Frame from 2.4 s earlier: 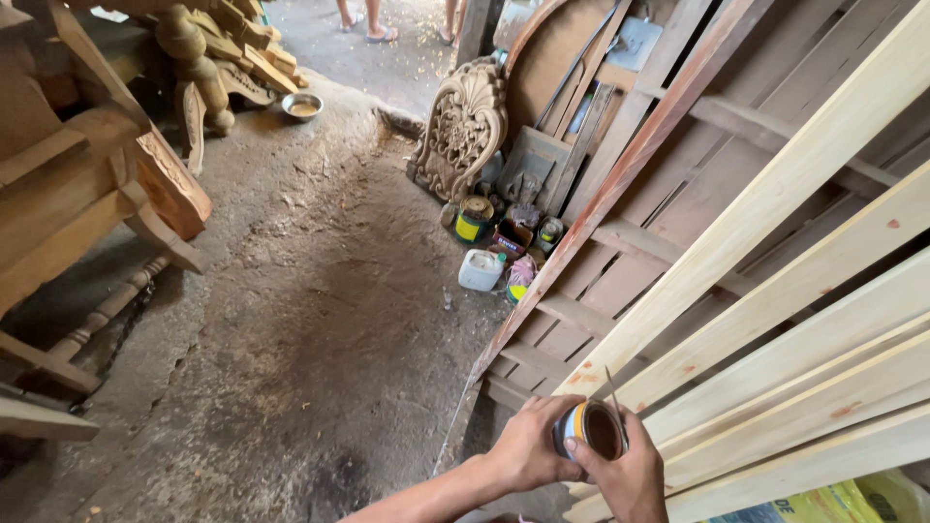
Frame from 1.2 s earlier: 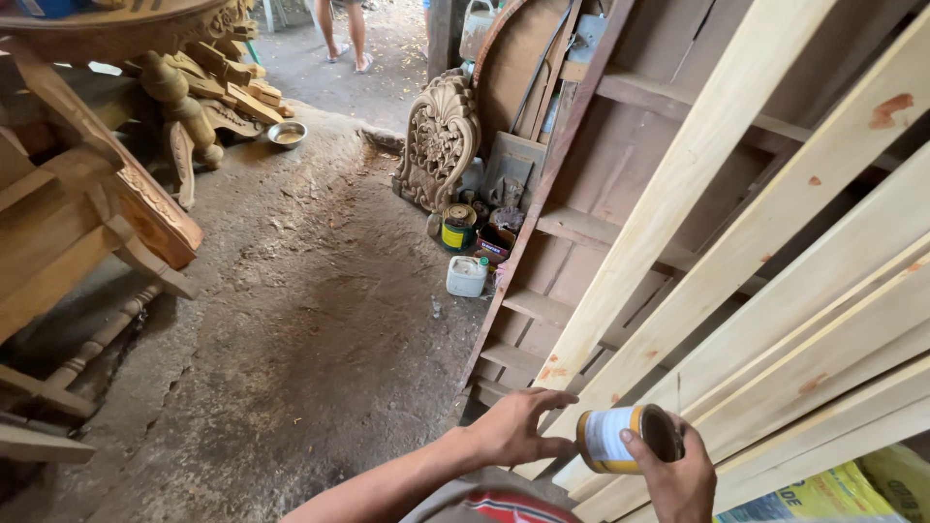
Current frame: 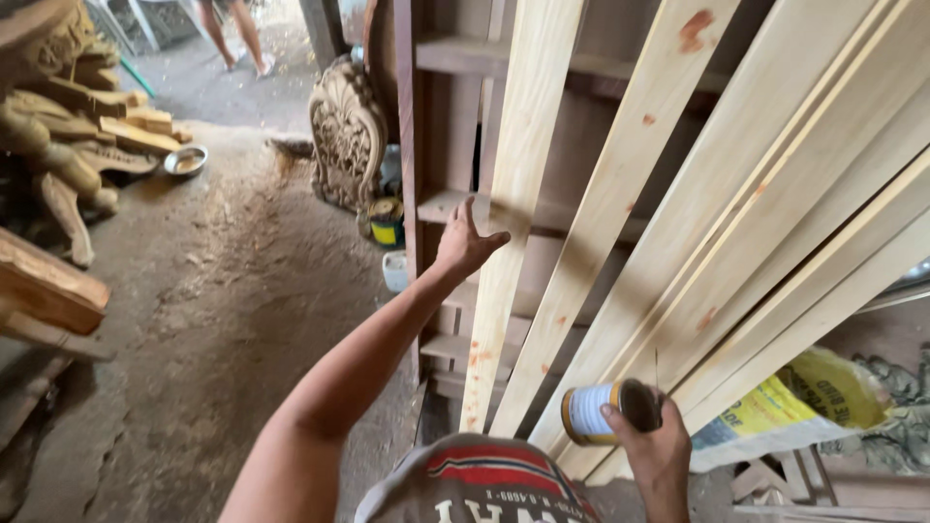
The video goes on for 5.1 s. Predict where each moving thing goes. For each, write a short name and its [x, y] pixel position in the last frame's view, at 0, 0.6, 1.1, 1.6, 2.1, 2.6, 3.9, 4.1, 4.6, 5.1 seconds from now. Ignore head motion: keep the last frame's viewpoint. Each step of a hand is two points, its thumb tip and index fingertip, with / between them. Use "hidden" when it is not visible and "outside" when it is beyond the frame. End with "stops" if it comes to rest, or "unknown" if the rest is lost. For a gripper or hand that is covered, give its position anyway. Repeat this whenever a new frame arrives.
small open can of brown wood filler: [609, 411] [604, 434] [611, 433] [614, 445] [616, 452] [534, 418] [443, 465] [447, 471] [443, 459] [449, 456]
thin metal putty knife: [657, 381] [655, 405] [663, 407] [669, 427] [671, 435] [570, 384] [563, 510] [569, 462] [563, 412] [564, 390]
long pale wooden plank: [511, 203] [527, 200] [547, 221] [538, 239] [559, 380] stops
left hand: [506, 238]/[467, 194] [534, 250]/[511, 227] [541, 242]/[518, 218] [527, 226]/[526, 227] [500, 261]/[480, 226] [502, 443]/[510, 376] [457, 502]/[441, 423] [461, 515]/[445, 429] [455, 497]/[437, 418] [458, 491]/[444, 416]
right hand: [608, 409]/[640, 390] [602, 426]/[634, 416] [610, 428]/[645, 418] [613, 448]/[646, 439] [615, 449]/[648, 440] [526, 422]/[561, 400] outside/[571, 518] [569, 477]/[577, 460] [562, 421]/[569, 409] [555, 404]/[564, 393]

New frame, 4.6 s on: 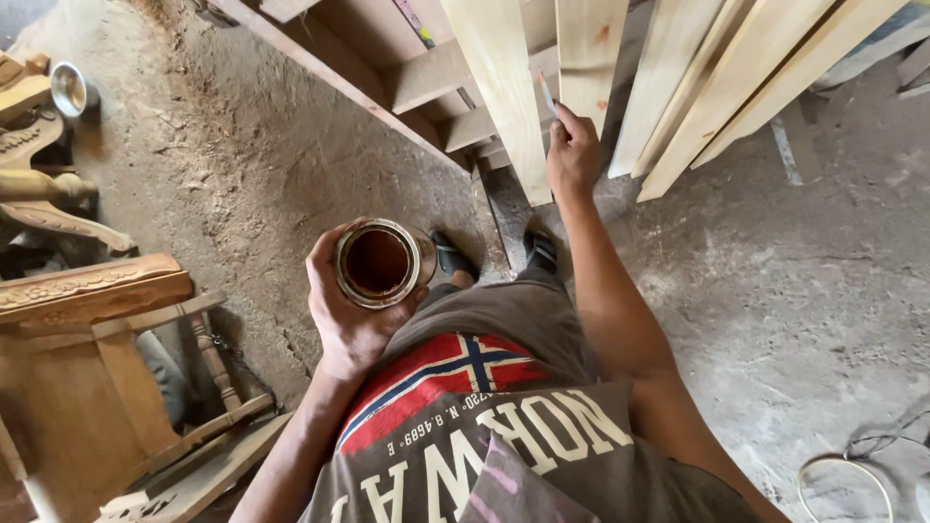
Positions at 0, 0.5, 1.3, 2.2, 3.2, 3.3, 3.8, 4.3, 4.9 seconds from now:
small open can of brown wood filler: [382, 263] [392, 254] [377, 252] [349, 261] [351, 253] [351, 253] [346, 253] [343, 258] [313, 270]
thin metal putty knife: [552, 106] [542, 78] [504, 120] outside [466, 54] [470, 57] [469, 31] [464, 30] [423, 124]
left hand: [423, 288]/[342, 227] [429, 279]/[354, 219] [413, 275]/[337, 219] [392, 285]/[315, 224] [390, 278]/[315, 218] [392, 278]/[317, 219] [386, 278]/[310, 221] [384, 281]/[311, 225] [351, 296]/[288, 236]
right hand: [556, 118]/[558, 97] [539, 103]/[544, 82] [506, 112]/[526, 90] outside [479, 73]/[462, 48] [484, 78]/[471, 51] [474, 56]/[468, 29] [467, 50]/[458, 13] [434, 133]/[422, 114]

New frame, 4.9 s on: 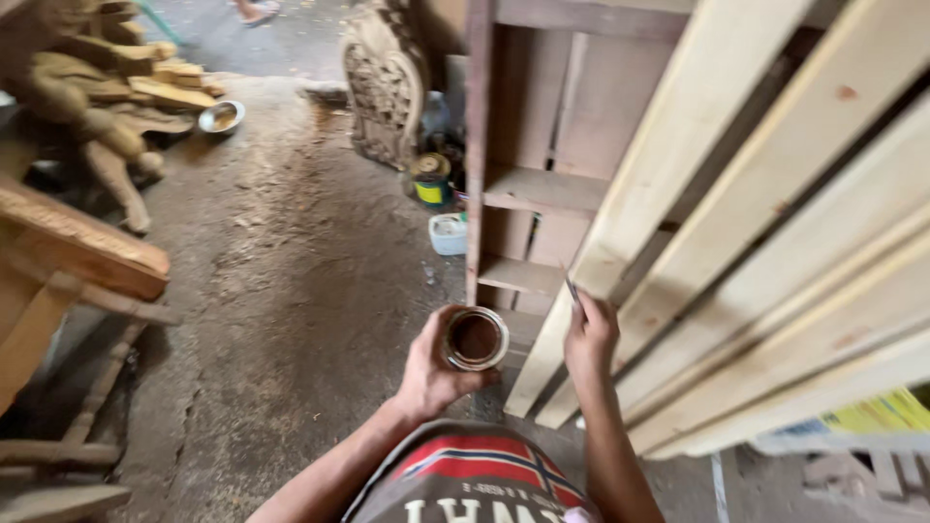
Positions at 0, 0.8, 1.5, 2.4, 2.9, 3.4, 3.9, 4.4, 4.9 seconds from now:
small open can of brown wood filler: [474, 340] [389, 331] [369, 320] [340, 309] [358, 312] [374, 318] [428, 379] [501, 504] outside
thin metal putty knife: [574, 295] [538, 334] [531, 359] [462, 314] [478, 326] [481, 339] [520, 401] [566, 518] [530, 513]
left hand: [495, 374]/[468, 307] [400, 361]/[382, 300] [372, 355]/[371, 293] [347, 340]/[337, 279] [363, 346]/[357, 285] [378, 349]/[373, 290] [435, 415]/[422, 349] outside/[493, 468] outside
right hand: [577, 304]/[578, 290] [538, 344]/[544, 335] [526, 374]/[535, 365] [459, 325]/[467, 314] [474, 335]/[483, 326] [479, 347]/[488, 337] [524, 416]/[528, 404] outside outside/[540, 521]

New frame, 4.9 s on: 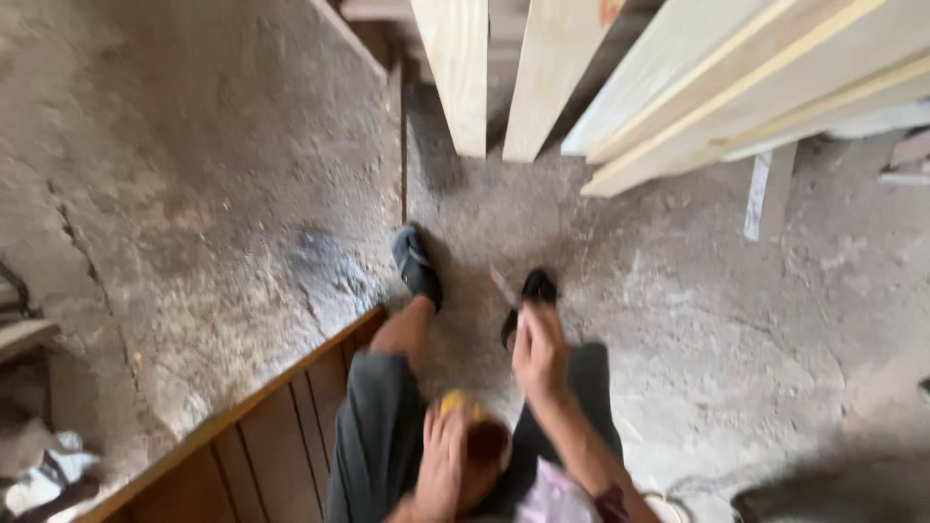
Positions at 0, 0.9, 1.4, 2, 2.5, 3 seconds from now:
small open can of brown wood filler: [474, 433] [402, 191] [412, 200] [398, 201] [361, 189] [364, 185]
thin metal putty knife: [510, 295] [455, 230] [432, 202] [466, 202] [452, 182] [451, 176]
left hand: [492, 458]/[466, 405] [422, 200]/[380, 172] [427, 216]/[396, 185] [415, 218]/[386, 190] [383, 199]/[342, 180] [386, 195]/[343, 177]
right hand: [524, 314]/[524, 301] [451, 184]/[446, 173] [445, 205]/[441, 198] [482, 207]/[479, 206] [471, 191]/[460, 181] [456, 184]/[449, 177]

